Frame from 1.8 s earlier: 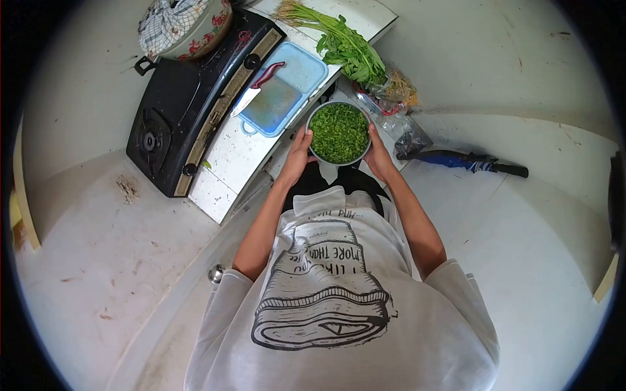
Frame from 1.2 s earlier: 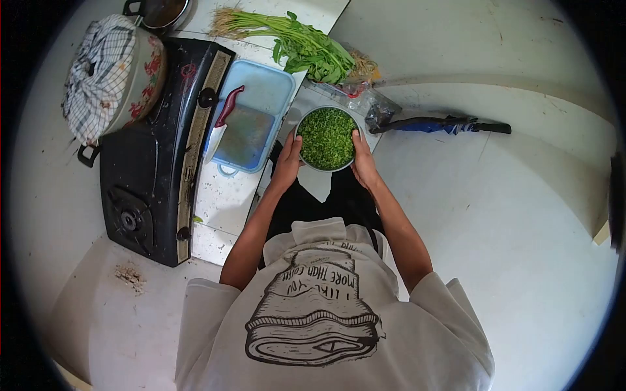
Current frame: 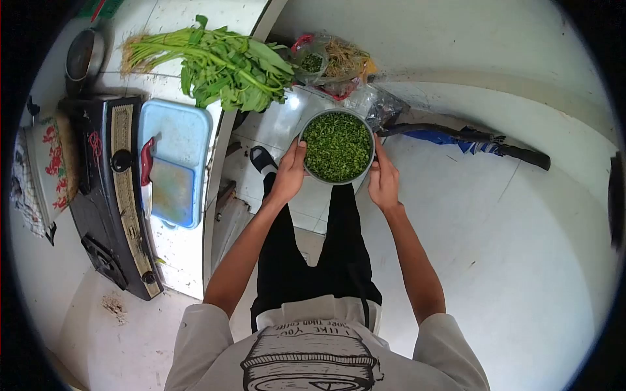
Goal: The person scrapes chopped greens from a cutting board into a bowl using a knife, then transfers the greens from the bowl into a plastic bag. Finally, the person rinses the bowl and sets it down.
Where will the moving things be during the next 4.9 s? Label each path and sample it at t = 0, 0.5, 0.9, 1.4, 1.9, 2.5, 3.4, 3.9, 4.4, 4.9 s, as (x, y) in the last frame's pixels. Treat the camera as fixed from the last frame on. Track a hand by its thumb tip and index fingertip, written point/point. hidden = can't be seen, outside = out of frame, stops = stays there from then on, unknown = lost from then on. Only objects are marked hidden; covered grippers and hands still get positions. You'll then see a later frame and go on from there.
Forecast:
grey bowl: (336, 146) (346, 127) (366, 107) (360, 70) (335, 58) (328, 52) (333, 47) (353, 54) (338, 59) (330, 50)
chopped greens: (336, 146) (358, 120) (373, 95) (362, 59) (336, 47) (318, 46) (328, 43) stops
left hand: (303, 141)/(308, 134) (319, 118)/(313, 115) (327, 79)/(329, 78) (321, 62)/(323, 62) (300, 50)/(316, 53) (285, 41)/(312, 43) (289, 44)/(300, 45) (312, 61)/(302, 55) (313, 37)/(319, 40) (333, 42)/(323, 30)
right hand: (374, 161)/(379, 136) (374, 138)/(372, 123) (390, 121)/(388, 107) (381, 80)/(385, 69) (349, 61)/(358, 46) (329, 66)/(334, 42) (339, 68)/(340, 41) (366, 68)/(378, 58) (365, 51)/(355, 47) (343, 40)/(335, 37)

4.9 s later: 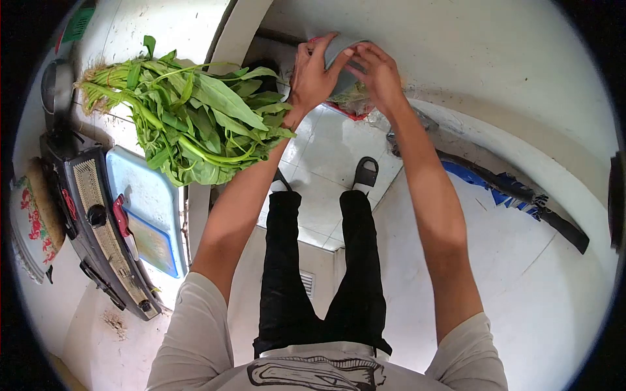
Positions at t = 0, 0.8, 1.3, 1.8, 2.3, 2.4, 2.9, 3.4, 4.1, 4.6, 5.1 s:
grey bowl: (342, 65) (343, 34) (338, 36) (347, 35) (338, 35) (337, 35) (341, 40) (339, 46) (336, 38) stops
left hand: (346, 54)/(332, 35) (343, 41)/(330, 16) (342, 42)/(327, 21) (346, 44)/(334, 20) (340, 44)/(323, 19) (344, 47)/(326, 20) (349, 60)/(337, 23) (345, 68)/(338, 28) (336, 53)/(321, 20) stops
right hand: (361, 50)/(350, 44) (345, 43)/(337, 43) (351, 40)/(343, 33) (331, 34)/(317, 29) (315, 56)/(309, 54) (324, 50)/(317, 46) (337, 32)/(339, 25) (334, 43)/(330, 38) (328, 37)/(325, 36) (333, 52)/(341, 47) (331, 46)/(335, 44)

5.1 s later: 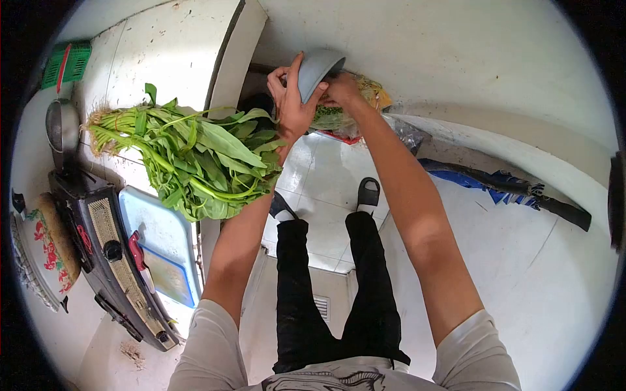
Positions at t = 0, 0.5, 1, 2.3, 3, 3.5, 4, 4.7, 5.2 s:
grey bowl: (319, 71) (318, 72) (314, 72) (318, 73) (311, 78) (307, 67) (312, 71) (316, 75) (314, 84)
left hand: (325, 85)/(299, 56) (324, 88)/(301, 56) (310, 82)/(294, 56) (322, 88)/(302, 56) (316, 88)/(287, 61) (318, 80)/(290, 51) (318, 86)/(297, 56) (310, 80)/(294, 58) (271, 78)/(280, 71)
right hand: (316, 79)/(319, 75) (317, 68)/(312, 68) (325, 56)/(310, 52) (321, 59)/(308, 66) (318, 90)/(323, 86) (320, 73)/(324, 77) (315, 80)/(316, 81) (317, 76)/(311, 94) (342, 80)/(341, 71)

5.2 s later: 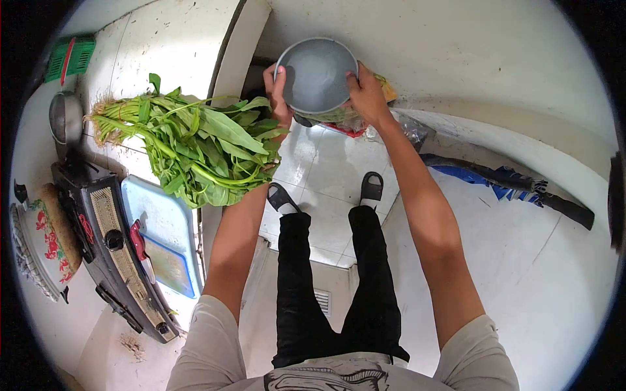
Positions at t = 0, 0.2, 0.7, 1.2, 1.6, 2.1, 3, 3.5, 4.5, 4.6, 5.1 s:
grey bowl: (317, 75) (317, 79) (310, 71) (309, 57) (310, 58) (310, 56) (307, 60) (307, 71) (315, 73) (326, 80) (366, 182)
left hand: (275, 68)/(284, 62) (287, 63)/(297, 58) (300, 63)/(290, 45) (310, 66)/(290, 40) (315, 72)/(294, 41) (315, 76)/(299, 43) (320, 71)/(301, 44) (301, 71)/(282, 49) (278, 74)/(277, 66) (284, 83)/(295, 75) (334, 175)/(331, 170)
right hand: (345, 71)/(345, 63) (348, 63)/(342, 49) (343, 48)/(337, 41) (311, 86)/(319, 85) (316, 86)/(317, 87) (341, 81)/(344, 74) (320, 83)/(323, 84) (332, 83)/(339, 79) (351, 90)/(357, 98) (361, 88)/(354, 92) (393, 192)/(392, 180)

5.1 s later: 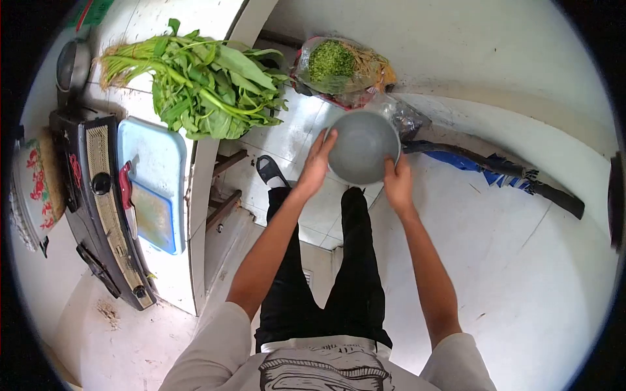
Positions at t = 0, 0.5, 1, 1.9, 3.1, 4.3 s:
grey bowl: (362, 147) (317, 214) (224, 275) (201, 360) (156, 303) (143, 308)
left hand: (332, 134)/(328, 133) (299, 210)/(293, 180) (208, 269)/(195, 243) (198, 358)/(195, 335) (167, 308)/(160, 298) (144, 309)/(139, 300)
right hand: (388, 159)/(387, 148) (352, 220)/(357, 193) (295, 282)/(282, 242) (216, 343)/(214, 315) (156, 285)/(160, 276) (161, 278)/(167, 270)

